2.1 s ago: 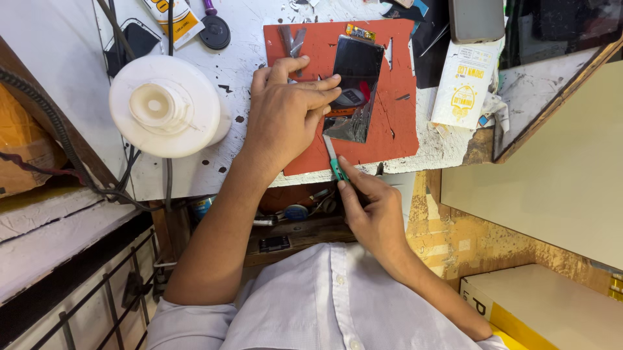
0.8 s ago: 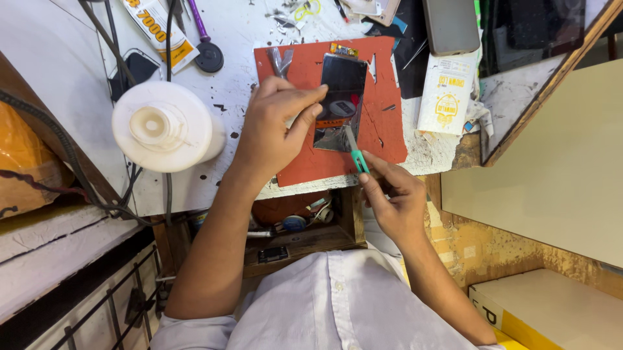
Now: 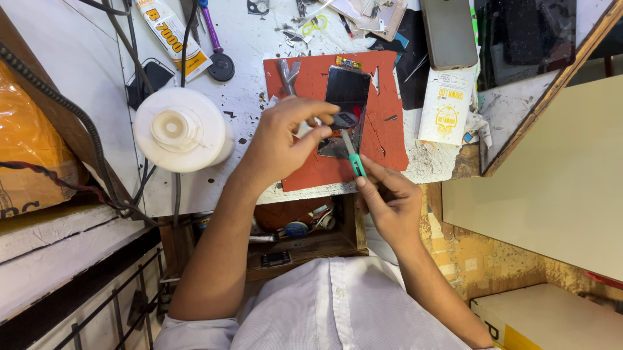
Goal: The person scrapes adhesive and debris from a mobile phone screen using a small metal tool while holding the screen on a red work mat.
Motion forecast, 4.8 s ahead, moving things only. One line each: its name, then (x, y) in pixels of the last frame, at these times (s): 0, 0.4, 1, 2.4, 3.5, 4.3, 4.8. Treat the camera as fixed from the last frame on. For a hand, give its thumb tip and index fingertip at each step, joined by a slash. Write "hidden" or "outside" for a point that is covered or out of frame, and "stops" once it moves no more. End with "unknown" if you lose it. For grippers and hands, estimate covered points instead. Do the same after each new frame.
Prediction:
green-handled craft knife: (355, 161) (352, 164) (374, 165) (369, 157) (348, 152) (345, 155) (350, 160)
left hand: (328, 131)/(333, 111) (332, 138)/(338, 130) (300, 102)/(304, 95) (317, 131)/(326, 118) (318, 130)/(327, 109) (319, 129)/(327, 110) (321, 127)/(328, 111)
right hand: (359, 181)/(360, 158) (358, 183)/(358, 161) (385, 175)/(384, 162) (384, 165)/(380, 156) (366, 161)/(357, 151) (361, 167)/(353, 155) (362, 173)/(356, 162)

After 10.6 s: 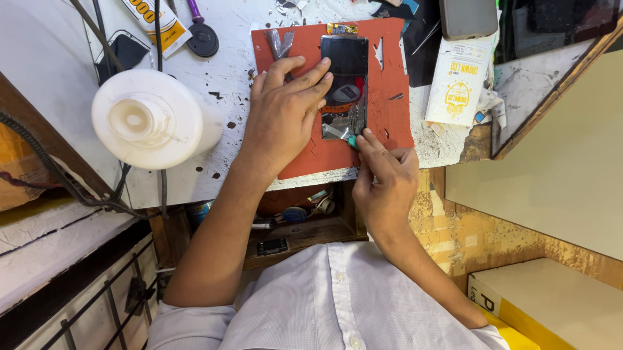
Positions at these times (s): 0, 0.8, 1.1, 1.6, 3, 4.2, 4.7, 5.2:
green-handled craft knife: (352, 141) (364, 146) (355, 139) (353, 136) (364, 146) (359, 133) (376, 131) (397, 144)
right hand: (366, 158)/(359, 138) (376, 156)/(372, 142) (369, 152)/(362, 136) (368, 146)/(360, 131) (376, 159)/(371, 144) (369, 146)/(366, 132) (384, 145)/(382, 131) (404, 154)/(404, 141)

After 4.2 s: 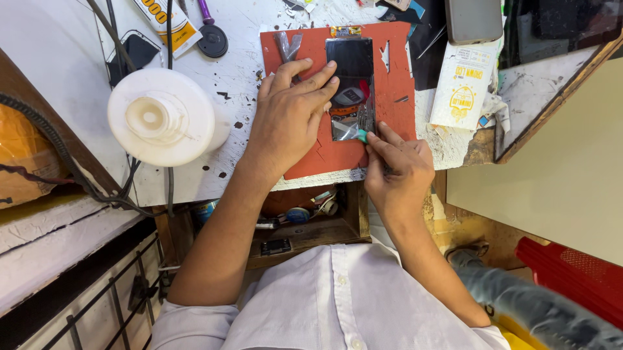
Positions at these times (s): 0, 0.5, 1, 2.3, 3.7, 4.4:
green-handled craft knife: (362, 135) (378, 133) (399, 146) (367, 129) (415, 130) (416, 118)
left hand: (328, 105)/(336, 81) (327, 102)/(336, 81) (329, 107)/(337, 83) (338, 103)/(336, 67) (335, 97)/(338, 67) (297, 63)/(299, 49)
right hand: (372, 148)/(369, 134) (386, 147)/(385, 133) (407, 157)/(406, 143) (376, 139)/(372, 127) (423, 142)/(426, 128) (403, 125)/(412, 110)

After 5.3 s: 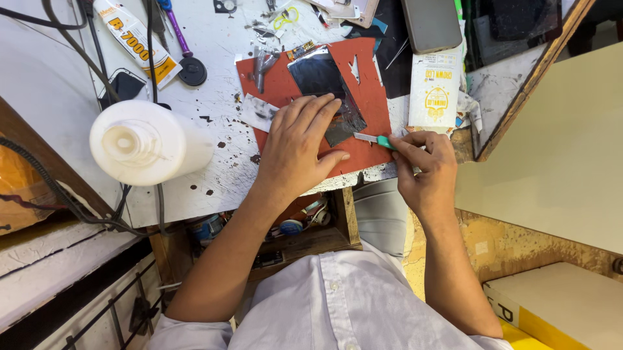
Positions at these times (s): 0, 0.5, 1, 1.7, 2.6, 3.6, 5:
green-handled craft knife: (384, 141) (374, 138) (357, 152) (356, 159) (362, 156) (353, 163) (406, 141)
black phone screen with flex cable: (328, 98) (331, 96) (330, 116) stops
left hand: (345, 158)/(336, 101) (341, 140)/(337, 131) (337, 138)/(338, 131) (325, 126)/(325, 105) (326, 124)/(328, 102) stops
right hand: (397, 153)/(391, 137) (387, 151)/(381, 133) (368, 163)/(366, 146) (367, 166)/(362, 153) (371, 166)/(371, 152) (364, 170)/(360, 157) (413, 148)/(416, 140)

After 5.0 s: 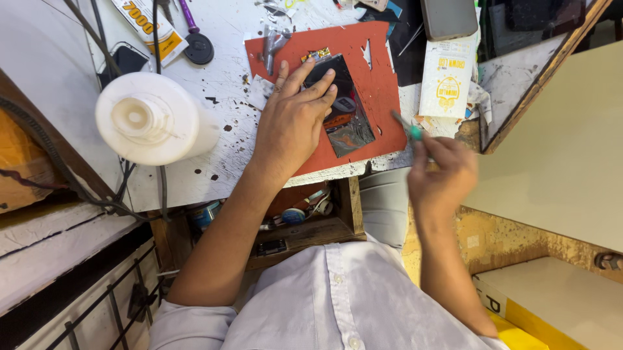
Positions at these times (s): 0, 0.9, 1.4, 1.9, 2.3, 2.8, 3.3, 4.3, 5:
green-handled craft knife: (414, 132) (362, 148) (357, 142) (397, 130) (399, 148) (366, 148) (356, 141) (373, 136) (439, 136)
right hand: (421, 139)/(424, 131) (373, 156)/(370, 144) (366, 151)/(363, 139) (407, 142)/(407, 134) (408, 157)/(409, 147) (375, 155)/(373, 145) (363, 148)/(362, 138) (382, 145)/(383, 133) (449, 151)/(453, 139)

